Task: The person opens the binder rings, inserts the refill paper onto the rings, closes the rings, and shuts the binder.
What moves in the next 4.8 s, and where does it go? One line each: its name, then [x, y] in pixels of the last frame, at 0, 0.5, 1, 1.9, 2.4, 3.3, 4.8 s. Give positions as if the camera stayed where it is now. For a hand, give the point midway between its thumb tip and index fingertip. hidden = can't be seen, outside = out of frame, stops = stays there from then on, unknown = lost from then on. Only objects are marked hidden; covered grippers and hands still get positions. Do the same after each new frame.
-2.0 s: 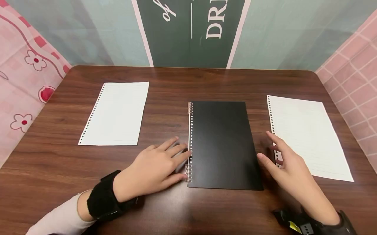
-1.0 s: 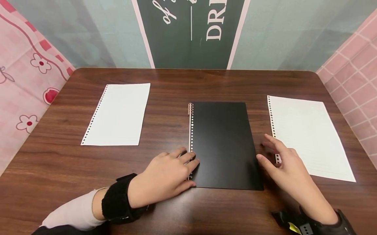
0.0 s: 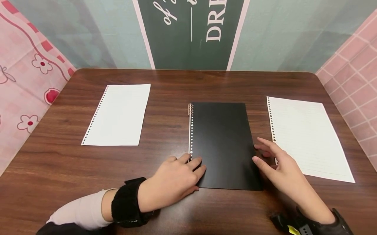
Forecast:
black ring binder notebook: [223, 145] [223, 145] [223, 144] [226, 143] [227, 142] [220, 140] [203, 143]
left hand: [204, 181] [205, 180] [202, 179] [202, 178] [207, 177] [207, 186] [179, 178]
right hand: [260, 149] [263, 147] [263, 146] [263, 145] [265, 146] [252, 141] [191, 153]

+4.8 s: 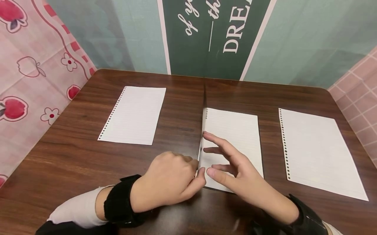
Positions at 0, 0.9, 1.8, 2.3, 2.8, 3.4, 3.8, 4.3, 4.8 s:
black ring binder notebook: [221, 145] [210, 145] [208, 143] [210, 143] [210, 141] [216, 142] [220, 141] stops
left hand: [196, 177] [167, 172] [141, 153] [140, 153] [144, 156] [149, 167] [154, 171] [157, 169] [208, 159]
right hand: [210, 153] [245, 142] [249, 140] unknown

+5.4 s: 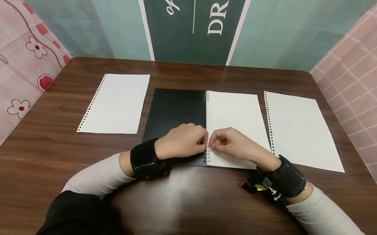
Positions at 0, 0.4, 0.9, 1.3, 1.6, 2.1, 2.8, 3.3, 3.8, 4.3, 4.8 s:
left hand: [206, 147] [208, 148] [207, 148] [201, 153] [202, 161] [203, 159] stops
right hand: [218, 149] [216, 149] [216, 149] [219, 153] [218, 159] [215, 162] [217, 154] [214, 150] [215, 150] [219, 151] [220, 152]

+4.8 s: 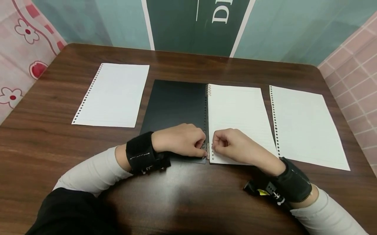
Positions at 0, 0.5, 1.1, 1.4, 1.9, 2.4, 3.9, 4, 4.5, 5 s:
left hand: [204, 154] [204, 155] [207, 138] [218, 96] [219, 74] [213, 74] [210, 87] [210, 87] [210, 88] [210, 93]
right hand: [222, 150] [221, 151] [225, 123] [225, 93] [224, 74] [217, 75] [215, 88] stops

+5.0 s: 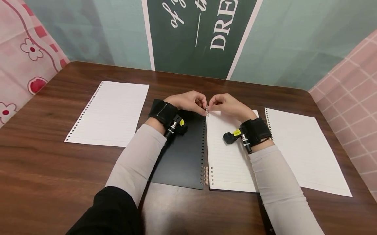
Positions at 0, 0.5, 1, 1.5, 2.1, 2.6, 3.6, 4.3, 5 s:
right hand: [214, 108] [214, 114] [213, 116] [213, 116] [212, 117] [212, 108] stops

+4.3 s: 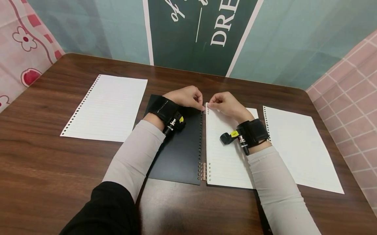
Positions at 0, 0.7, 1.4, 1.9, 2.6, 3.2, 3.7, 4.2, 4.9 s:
left hand: [206, 108] [205, 108] [206, 108] [209, 102] [218, 104] [229, 112] [234, 117] [245, 120] [259, 126]
right hand: [214, 105] [215, 106] [219, 105] [223, 105] [232, 100] [244, 98] [262, 99] [272, 103] [291, 110]

